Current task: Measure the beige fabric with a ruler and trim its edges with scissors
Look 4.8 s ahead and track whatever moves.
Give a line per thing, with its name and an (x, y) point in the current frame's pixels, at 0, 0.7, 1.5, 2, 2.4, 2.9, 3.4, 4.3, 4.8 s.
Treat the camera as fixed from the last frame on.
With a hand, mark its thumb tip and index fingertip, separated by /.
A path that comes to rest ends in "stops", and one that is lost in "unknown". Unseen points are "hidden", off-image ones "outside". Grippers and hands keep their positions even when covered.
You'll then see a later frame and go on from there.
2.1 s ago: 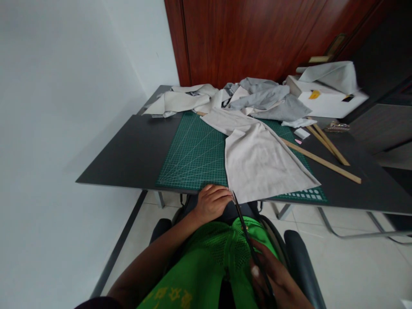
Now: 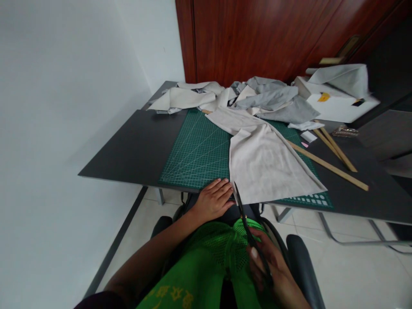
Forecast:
black scissors: (245, 223) (244, 221) (244, 222) (244, 221) (243, 218) (243, 212) (241, 206) stops
left hand: (233, 202)/(234, 190) (233, 203)/(234, 191) (233, 204)/(234, 191) (236, 204)/(235, 193) (234, 183)/(237, 171) (228, 187)/(230, 174) stops
right hand: (248, 245)/(245, 232) (244, 239)/(241, 226) (243, 242)/(241, 225) (243, 243)/(241, 226) (252, 240)/(244, 227) (252, 228)/(246, 221) (244, 219)/(239, 214) stops

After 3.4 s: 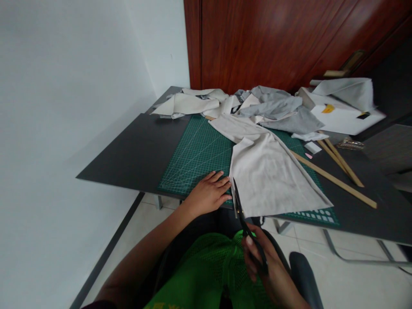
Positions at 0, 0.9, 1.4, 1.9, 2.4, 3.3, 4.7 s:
black scissors: (243, 220) (241, 218) (241, 218) (241, 219) (246, 224) hidden (255, 229)
beige fabric piece: (267, 169) (267, 169) (267, 169) (267, 169) (267, 169) (273, 176) (270, 175)
left hand: (230, 198)/(232, 184) (231, 198)/(232, 184) (231, 198)/(232, 184) (231, 198)/(232, 185) (236, 207)/(232, 178) (244, 203)/(236, 200) (233, 208)/(236, 194)
right hand: (246, 235)/(240, 227) (243, 235)/(238, 226) (243, 236)/(239, 226) (243, 238)/(240, 226) (256, 240)/(247, 233) unknown

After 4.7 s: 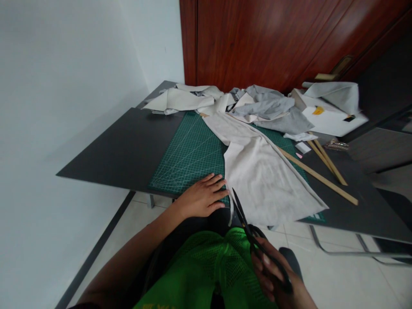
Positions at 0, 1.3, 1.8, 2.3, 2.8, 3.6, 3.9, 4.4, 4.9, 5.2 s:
black scissors: (247, 228) (246, 230) (245, 229) (245, 231) (245, 229) (241, 221) stops
left hand: (225, 207)/(229, 194) (224, 210)/(229, 195) (224, 210)/(229, 191) (226, 212)/(229, 190) (226, 212)/(228, 191) (226, 212)/(229, 190) (227, 213)/(229, 190) (226, 212)/(228, 190) (227, 214)/(228, 190) (229, 195)/(228, 174)
right hand: (263, 255)/(250, 242) (258, 251)/(247, 240) (255, 253)/(245, 241) (254, 254)/(246, 241) (259, 252)/(249, 240) (247, 241)/(243, 234) stops

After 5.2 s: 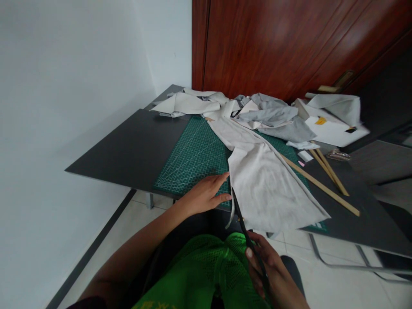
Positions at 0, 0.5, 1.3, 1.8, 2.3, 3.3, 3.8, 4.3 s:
black scissors: (243, 227) (244, 228) (243, 226) (243, 221) (239, 215) stops
left hand: (232, 198)/(232, 178) (224, 195)/(232, 183) (223, 198)/(231, 186) (223, 199)/(229, 187) (224, 201)/(230, 186) (224, 204)/(230, 187) stops
right hand: (247, 247)/(243, 236) (248, 244)/(243, 236) (248, 245)/(243, 237) (252, 236)/(246, 233) (242, 227)/(238, 223) (240, 230)/(236, 223) stops

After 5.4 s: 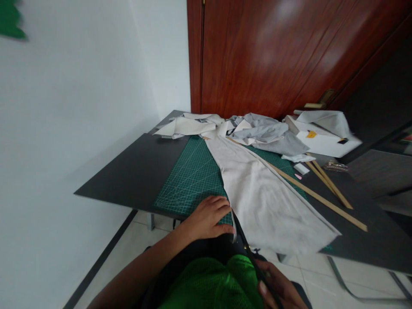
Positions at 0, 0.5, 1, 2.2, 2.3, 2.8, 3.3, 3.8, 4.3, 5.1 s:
left hand: (238, 236)/(233, 212) (228, 229)/(229, 203) (227, 230)/(230, 206) (227, 230)/(231, 207) (227, 230)/(231, 207) (227, 230)/(231, 205) (231, 231)/(232, 199) (231, 232)/(232, 201) stops

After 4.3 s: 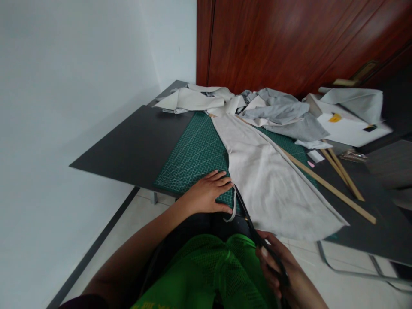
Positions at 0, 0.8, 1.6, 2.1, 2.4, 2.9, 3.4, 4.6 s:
left hand: (232, 214)/(235, 186) (232, 214)/(234, 186) (232, 214)/(234, 187) (232, 214)/(234, 187) (232, 214)/(235, 187) (233, 212)/(234, 175) (232, 214)/(233, 183) (233, 213)/(232, 185)
right hand: (259, 243)/(254, 236) (258, 246)/(252, 236) (257, 246)/(252, 237) (259, 237)/(253, 231) (263, 235)/(253, 230) (268, 239)/(257, 239) (270, 238)/(258, 229) (255, 238)/(250, 230)

